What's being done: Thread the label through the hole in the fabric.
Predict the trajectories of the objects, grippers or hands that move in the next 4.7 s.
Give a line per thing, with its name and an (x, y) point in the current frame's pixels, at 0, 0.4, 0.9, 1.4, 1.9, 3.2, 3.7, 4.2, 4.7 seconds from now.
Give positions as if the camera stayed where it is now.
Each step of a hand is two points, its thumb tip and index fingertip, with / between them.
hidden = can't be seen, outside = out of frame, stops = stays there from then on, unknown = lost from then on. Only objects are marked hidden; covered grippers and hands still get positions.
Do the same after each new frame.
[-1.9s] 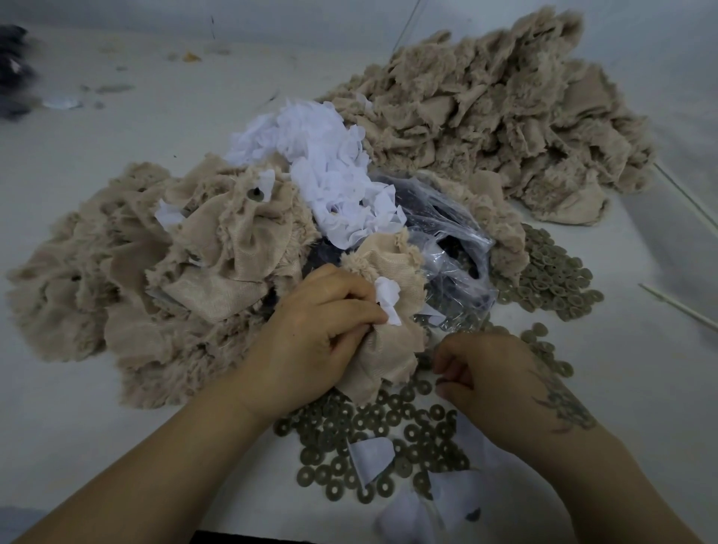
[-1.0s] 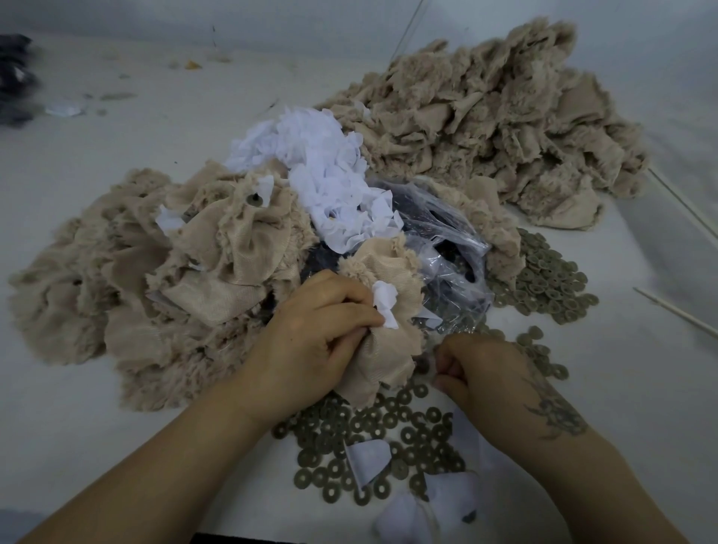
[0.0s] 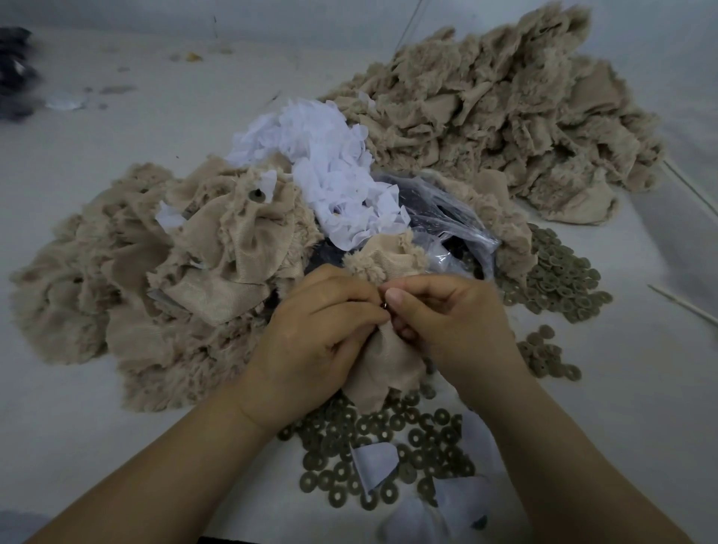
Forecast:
beige plush fabric piece: (386, 331) (384, 332) (384, 329) (383, 324) (384, 321) (389, 337) (393, 326) (399, 305) (412, 317)
olive plastic washer: (384, 298) (380, 297) hidden hidden hidden (358, 340) hidden hidden hidden
left hand: (375, 303)/(379, 305) (373, 299)/(371, 297) (379, 300)/(384, 277) (383, 299)/(386, 293) (371, 303)/(379, 298) (387, 272)/(369, 301) (362, 276)/(364, 278) (397, 312)/(381, 253) (394, 291)/(377, 317)
right hand: (389, 292)/(381, 287) (391, 293)/(386, 281) (397, 292)/(386, 278) (391, 305)/(394, 276) (388, 304)/(391, 304) (415, 314)/(365, 296) (406, 275)/(362, 278) (415, 282)/(381, 268) (409, 285)/(385, 277)

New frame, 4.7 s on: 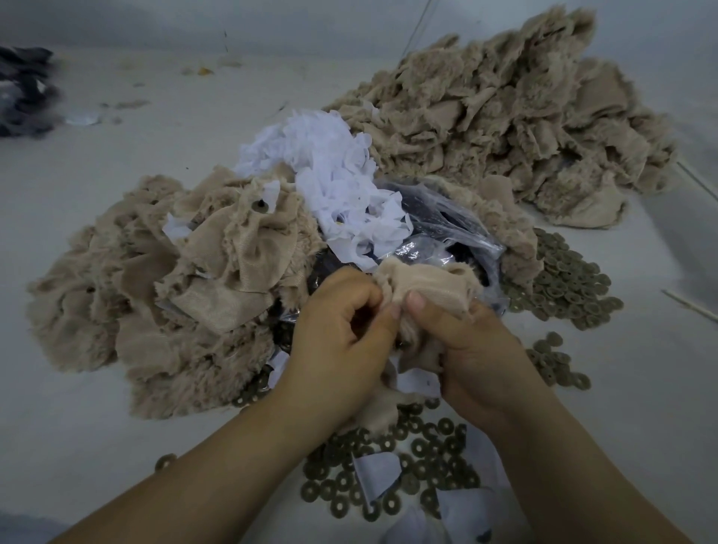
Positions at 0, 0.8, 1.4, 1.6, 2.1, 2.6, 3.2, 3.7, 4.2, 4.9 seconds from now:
beige plush fabric piece: (413, 325) (423, 304) (409, 317) (405, 328) (403, 333) (406, 337) (408, 339) (410, 328) (412, 329) (403, 347)
white fabric label: hidden hidden (390, 337) (388, 335) (384, 340) (386, 345) (398, 357) (394, 346) (397, 345) (381, 344)
left hand: (394, 299)/(378, 325) (431, 331)/(425, 338) (384, 301)/(374, 312) (381, 296)/(371, 302) (378, 303)/(388, 279) (379, 315)/(379, 310) (389, 322)/(391, 320) (390, 313)/(390, 315) (392, 310)/(388, 311) (381, 303)/(380, 322)
right hand: (409, 293)/(386, 285) (412, 300)/(390, 303) (404, 302)/(376, 298) (406, 301)/(379, 291) (402, 302)/(379, 290) (410, 304)/(390, 304) (407, 301)/(375, 297) (409, 302)/(386, 303) (407, 304)/(390, 301) (397, 314)/(365, 312)

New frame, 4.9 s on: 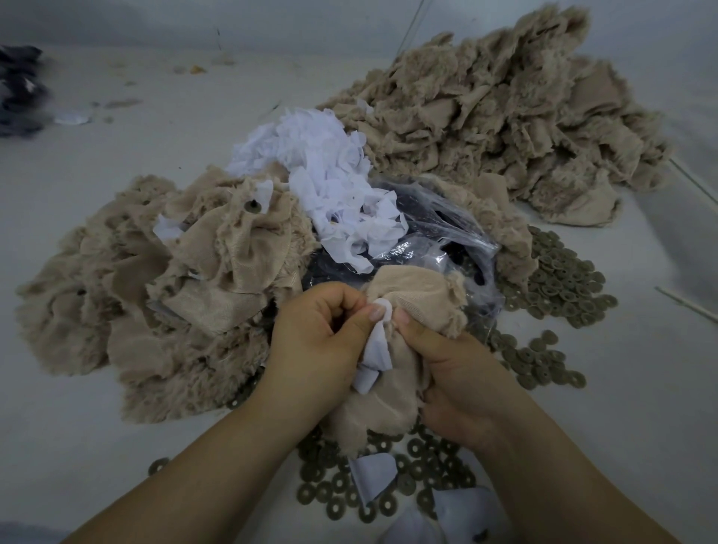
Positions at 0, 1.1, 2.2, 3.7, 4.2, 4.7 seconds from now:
beige plush fabric piece: (398, 348) (395, 350) (341, 326) (330, 330) (329, 320) (347, 318)
white fabric label: (376, 344) (378, 342) (317, 315) (307, 319) (318, 317) (329, 319)
olive plastic washer: hidden (352, 368) (294, 341) (285, 346) (293, 346) (303, 346)
clear plastic bag of black parts: (441, 241) (441, 241) (433, 248) (430, 253) (428, 239) (434, 241)
left hand: (376, 303)/(375, 322) (368, 303)/(370, 304) (313, 270)/(323, 299) (297, 272)/(305, 306) (303, 276)/(312, 299) (318, 276)/(323, 303)
right hand: (392, 314)/(360, 312) (389, 310)/(355, 314) (443, 295)/(432, 295) (366, 365)/(381, 379) (358, 286)/(362, 293) (385, 307)/(391, 298)

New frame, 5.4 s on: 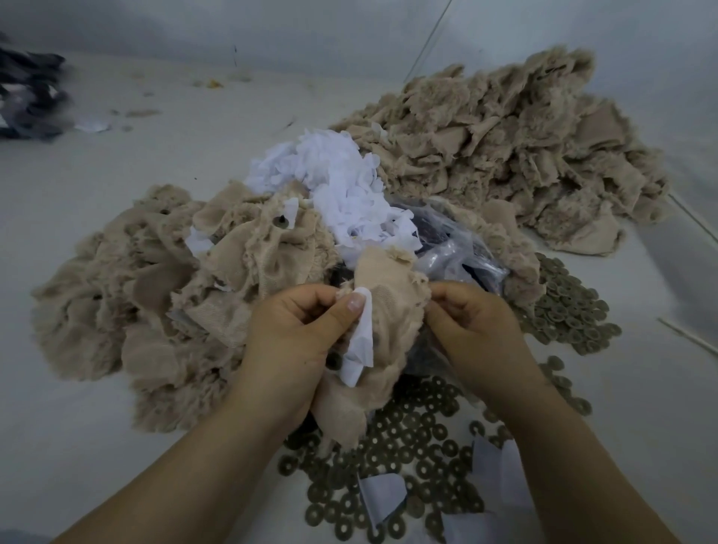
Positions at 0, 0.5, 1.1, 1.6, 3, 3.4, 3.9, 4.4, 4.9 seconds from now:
beige plush fabric piece: (376, 339) (379, 334) (386, 340) (392, 348) (395, 357) (397, 363) stops
white fabric label: (360, 338) (356, 329) (368, 344) (364, 341) (380, 359) (390, 348) (388, 349) (392, 356) (391, 357)
olive plastic washer: (333, 361) (333, 350) hidden hidden hidden (355, 373) hidden hidden hidden
left hand: (359, 294)/(364, 320) (360, 283)/(364, 316) (370, 298)/(369, 324) (374, 296)/(380, 313) (390, 303)/(375, 328) (378, 301)/(389, 317) (393, 309)/(398, 305) (386, 318)/(394, 310) (379, 316)/(391, 323)
right hand: (417, 301)/(402, 296) (439, 343)/(418, 343) (426, 306)/(412, 309) (416, 302)/(384, 290) (392, 317)/(383, 310) (405, 307)/(385, 297) (411, 298)/(385, 301) (411, 304)/(391, 312) (398, 311)/(417, 345)

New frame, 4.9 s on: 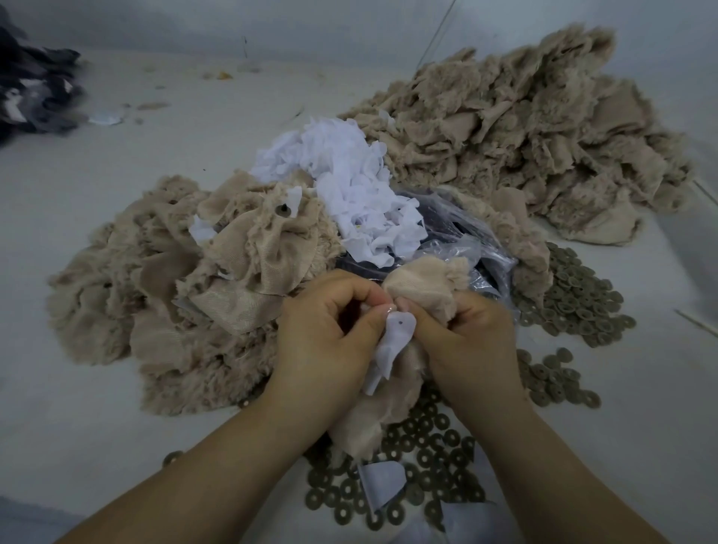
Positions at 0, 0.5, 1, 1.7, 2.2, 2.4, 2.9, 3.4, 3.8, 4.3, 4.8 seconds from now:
white fabric label: (392, 345) (395, 343) (391, 340) (386, 337) (387, 333) (387, 330) (381, 323) (392, 332) (394, 329) (394, 335) (392, 350)
left hand: (379, 304)/(391, 311) (382, 302)/(389, 308) (382, 307)/(390, 297) (375, 300)/(390, 293) (380, 297)/(386, 290) (379, 293)/(385, 286) (370, 282)/(382, 281) (378, 291)/(388, 290) (375, 289)/(387, 291) (380, 291)/(389, 296) (389, 302)/(376, 313)
right hand: (399, 299)/(418, 334) (402, 302)/(428, 341) (402, 300)/(384, 306) (400, 300)/(382, 292) (403, 298)/(381, 290) (402, 298)/(379, 294) (428, 298)/(389, 284) (392, 315)/(390, 319) (423, 287)/(415, 340) (404, 296)/(384, 306) (415, 290)/(389, 291)

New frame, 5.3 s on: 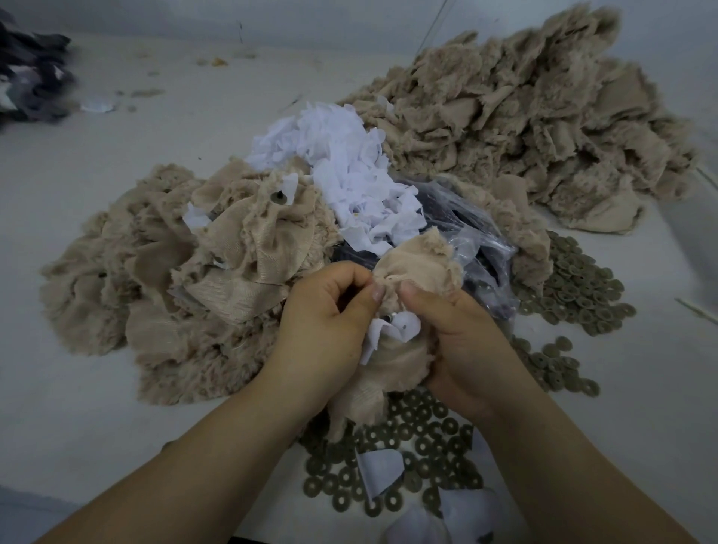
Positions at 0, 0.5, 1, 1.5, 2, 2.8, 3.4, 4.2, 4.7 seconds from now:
white fabric label: (389, 331) (394, 335) (392, 330) (389, 333) (366, 326) (384, 353) (387, 358) (393, 347) (397, 352)
left hand: (373, 281)/(381, 304) (392, 285)/(385, 305) (391, 275)/(391, 297) (390, 291)/(396, 300) (374, 281)/(384, 288) (389, 300)/(393, 315) (385, 309)/(386, 323) (383, 294)/(389, 309) (378, 301)/(383, 319)
right hand: (403, 286)/(373, 283) (406, 282)/(376, 285) (407, 287)/(375, 287) (429, 293)/(374, 278) (417, 304)/(391, 275) (403, 313)/(401, 319) (387, 302)/(423, 348) (415, 285)/(418, 306) (410, 290)/(426, 330)

